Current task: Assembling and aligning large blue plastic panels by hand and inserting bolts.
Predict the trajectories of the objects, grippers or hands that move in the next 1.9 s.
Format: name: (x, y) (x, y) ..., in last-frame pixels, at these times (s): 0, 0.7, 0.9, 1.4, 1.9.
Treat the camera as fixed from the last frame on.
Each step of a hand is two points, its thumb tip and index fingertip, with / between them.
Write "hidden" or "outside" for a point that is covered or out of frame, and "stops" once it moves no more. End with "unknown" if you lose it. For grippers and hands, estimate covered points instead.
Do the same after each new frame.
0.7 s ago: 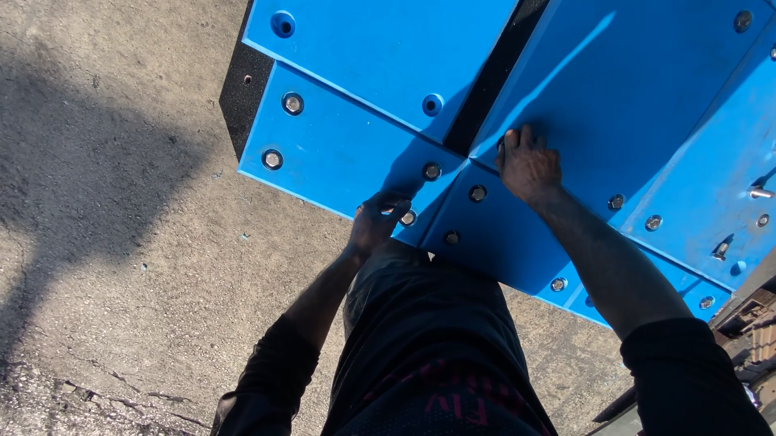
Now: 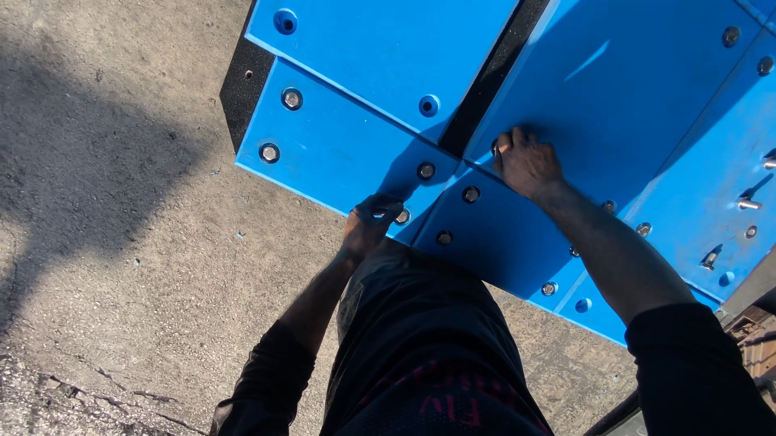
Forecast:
steel hex bolt with washer: (497, 149) (501, 146) (501, 146) (512, 146) (520, 137)
shiny steel bolts: (378, 214) (398, 235) (403, 239) (392, 259) (394, 258)
left hand: (400, 207)/(397, 201) (417, 232)/(409, 226) (421, 240)/(413, 232) (410, 250)/(406, 242) (412, 248)/(406, 242)
right hand: (499, 161)/(511, 144) (501, 158)/(507, 140) (505, 156)/(508, 139) (521, 150)/(520, 143) (514, 146)/(532, 123)

